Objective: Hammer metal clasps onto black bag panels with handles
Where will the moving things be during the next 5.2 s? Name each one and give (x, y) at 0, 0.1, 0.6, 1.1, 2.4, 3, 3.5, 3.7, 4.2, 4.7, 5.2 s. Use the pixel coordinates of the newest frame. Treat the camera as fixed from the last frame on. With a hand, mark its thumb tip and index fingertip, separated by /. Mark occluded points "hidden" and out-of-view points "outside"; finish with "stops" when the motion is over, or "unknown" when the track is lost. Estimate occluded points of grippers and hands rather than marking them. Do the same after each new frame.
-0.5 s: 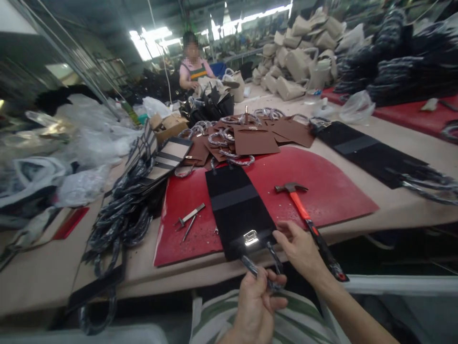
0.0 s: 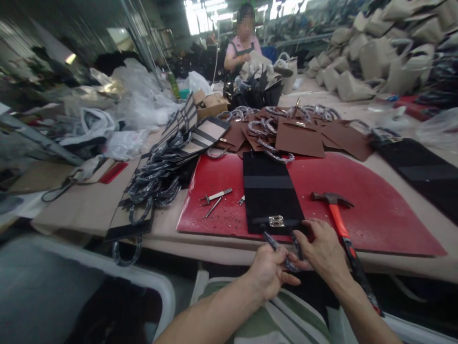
two-pronged metal punch: (218, 196) (218, 196) (218, 196) (218, 196) (218, 196) (218, 194) (209, 186) (210, 189) (232, 211) (228, 212) (261, 209)
flat metal chisel punch: (242, 200) (242, 200) (240, 200) hidden (232, 195) (231, 200) stops
left hand: (291, 243)/(287, 249) (292, 252)/(290, 258) (239, 207)/(238, 208) (241, 203)/(240, 202) (231, 205)/(228, 207) (213, 195)/(208, 195) (213, 195)/(207, 198) (221, 194)/(218, 194) (243, 217)/(244, 213) (242, 217)/(240, 215) (275, 214)/(275, 212)
right hand: (297, 228)/(300, 223) (292, 231)/(299, 221) (292, 229)/(298, 219) (290, 228)/(297, 222) (277, 228)/(280, 213) (286, 240)/(281, 216) (292, 245)/(281, 220) (291, 245)/(281, 219) (289, 245)/(281, 219) (293, 245)/(301, 225) (293, 257)/(292, 242)

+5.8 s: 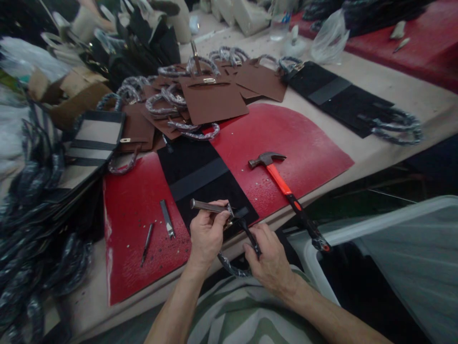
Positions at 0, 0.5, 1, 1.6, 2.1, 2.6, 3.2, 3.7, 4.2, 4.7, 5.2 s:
two-pronged metal punch: (212, 207) (204, 204) (197, 201) (195, 196) (198, 195) (201, 195) (204, 196) (203, 195) (200, 197) (205, 198) (214, 197)
left hand: (225, 210)/(226, 204) (219, 206)/(218, 203) (210, 201)/(210, 201) (209, 197)/(211, 195) (210, 196)/(212, 194) (215, 198)/(217, 195) (218, 200)/(220, 197) (220, 199)/(220, 196) (215, 199)/(218, 198) (221, 201)/(221, 198) (225, 204)/(227, 198)
right hand: (250, 243)/(245, 233) (249, 232)/(251, 231) (242, 213)/(244, 217) (235, 219)/(244, 223) (235, 214)/(243, 218) (233, 215)/(239, 225) (231, 216)/(239, 225) (231, 217)/(236, 226) (232, 216)/(233, 213) (233, 216)/(233, 216) (238, 222)/(238, 219)

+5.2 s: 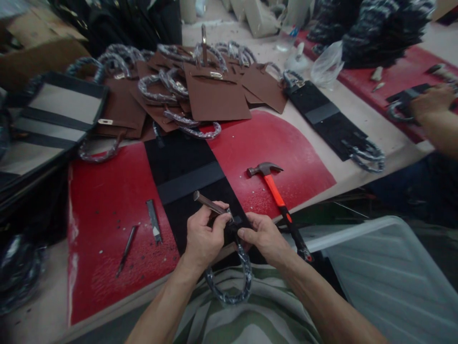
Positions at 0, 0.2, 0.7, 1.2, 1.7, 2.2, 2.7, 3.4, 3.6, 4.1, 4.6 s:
black bag panel with handles and clasp: (193, 188) (194, 190) (198, 193) (198, 193) (198, 193) (198, 193) (198, 193) (194, 194) (195, 202) (189, 203) (186, 201)
claw hammer with orange and black handle: (280, 203) (280, 203) (280, 204) (277, 211) (313, 253) (369, 251) (310, 219) (278, 201) stops
two-pronged metal punch: (213, 204) (217, 208) (226, 216) (234, 217) (238, 217) (242, 216) (240, 217) (197, 204) (141, 222) (145, 231) (129, 236)
left hand: (225, 213)/(227, 207) (228, 215)/(229, 209) (235, 222)/(237, 218) (240, 224)/(243, 219) (241, 226)/(245, 224) (241, 225)/(245, 224) (241, 225)/(244, 223) (215, 213)/(216, 207) (170, 222)/(171, 213) (164, 231)/(169, 222) (150, 237)/(159, 227)
right hand: (236, 233)/(235, 229) (247, 238)/(244, 238) (294, 218)/(294, 210) (275, 216)/(276, 216) (345, 282)/(352, 289) (425, 325)/(425, 336) (319, 239)/(327, 258) (244, 234)/(240, 215) (259, 239)/(255, 233) (203, 276)/(198, 272) (188, 268)/(192, 260)

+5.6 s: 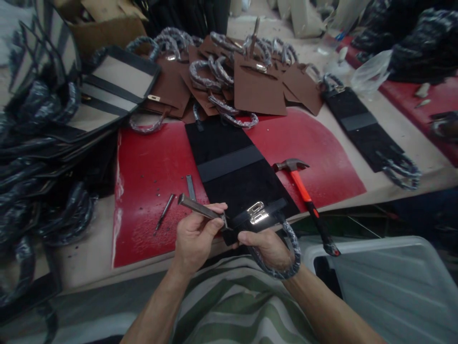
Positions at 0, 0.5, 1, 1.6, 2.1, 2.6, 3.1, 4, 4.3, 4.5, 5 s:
two-pronged metal punch: (203, 209) (200, 213) (198, 217) (195, 216) (198, 219) (196, 218) (196, 219) (219, 217) (224, 223) stops
left hand: (222, 216)/(223, 211) (219, 216)/(220, 210) (217, 221)/(218, 216) (215, 221)/(218, 216) (217, 223)/(219, 218) (216, 223)/(218, 217) (216, 224)/(218, 217) (225, 218)/(228, 214) (229, 223)/(232, 220) stops

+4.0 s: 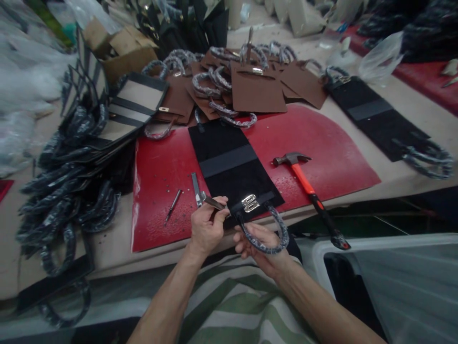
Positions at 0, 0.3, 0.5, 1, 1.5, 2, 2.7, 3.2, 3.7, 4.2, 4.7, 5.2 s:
claw hammer with orange and black handle: (309, 190) (309, 190) (309, 190) (309, 195) (325, 193) hidden (322, 209) (312, 192) stops
two-pronged metal punch: (217, 204) (222, 211) (223, 210) (225, 212) (227, 211) (231, 213) (231, 211) (231, 219) (163, 183) (174, 186) stops
left hand: (224, 208)/(227, 204) (228, 213)/(231, 210) (229, 213)/(231, 210) (230, 214)/(232, 210) (231, 215)/(235, 209) (232, 215)/(237, 209) (231, 214)/(236, 212) (232, 215)/(235, 211) (169, 190)/(164, 199) (233, 209)/(233, 211) (227, 219)/(234, 219) (226, 223)/(240, 214)
right hand: (247, 227)/(238, 230) (259, 249)/(256, 254) (277, 251)/(275, 263) (305, 203)/(311, 200) (316, 189)/(314, 202) unknown

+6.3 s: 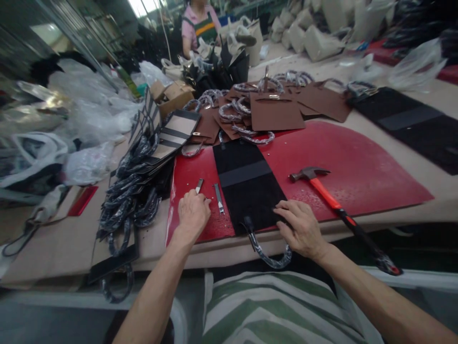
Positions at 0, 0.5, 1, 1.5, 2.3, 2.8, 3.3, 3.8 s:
claw hammer with orange and black handle: (334, 205) (334, 205) (334, 205) (334, 205) (334, 205) (332, 208) (373, 193) hidden
flat metal chisel punch: (219, 199) (220, 194) (227, 205) (241, 209) (251, 214) (254, 211) stops
left hand: (208, 199)/(204, 203) (221, 200)/(217, 206) (232, 204)/(227, 200) (249, 213)/(244, 208) (255, 216)/(258, 211) (257, 217)/(260, 211) stops
right hand: (279, 221)/(274, 212) (279, 222)/(274, 213) (279, 223)/(273, 213) (280, 223)/(272, 212) (285, 222)/(279, 210) (330, 209)/(332, 208) (346, 205)/(346, 221) unknown

